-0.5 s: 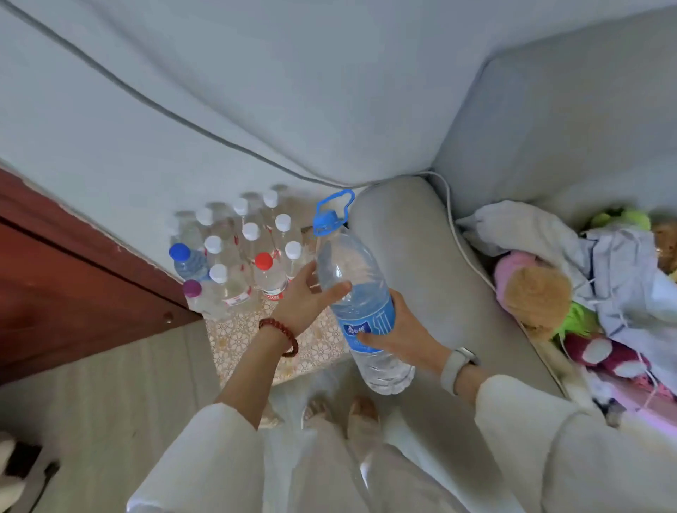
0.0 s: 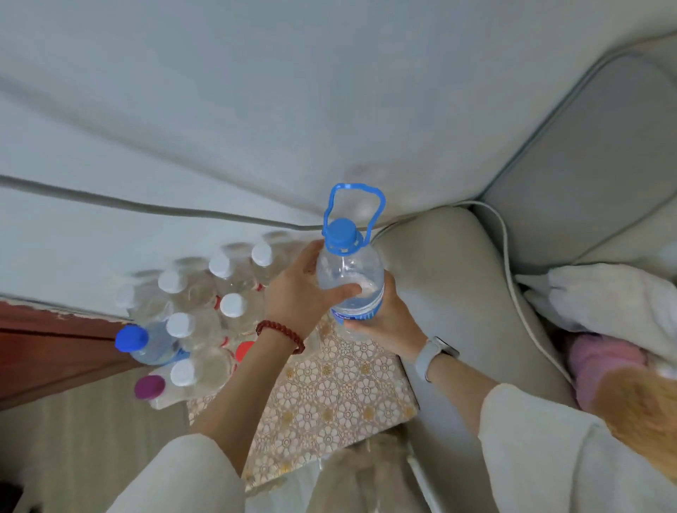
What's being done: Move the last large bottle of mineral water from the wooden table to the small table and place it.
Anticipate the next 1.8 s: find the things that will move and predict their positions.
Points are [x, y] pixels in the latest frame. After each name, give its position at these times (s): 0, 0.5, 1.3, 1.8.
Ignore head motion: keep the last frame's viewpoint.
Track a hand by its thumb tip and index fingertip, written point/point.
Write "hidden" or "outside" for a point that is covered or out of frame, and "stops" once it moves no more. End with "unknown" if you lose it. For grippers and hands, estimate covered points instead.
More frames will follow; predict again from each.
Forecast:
large water bottle with blue cap and handle: [351, 280] [347, 276] [335, 273] [316, 264]
left hand: [359, 285]/[328, 236] [358, 292]/[326, 243] [311, 304]/[284, 275] [310, 304]/[283, 273]
right hand: [341, 322]/[364, 271] [360, 300]/[373, 260] [333, 253]/[329, 230] [322, 249]/[302, 220]

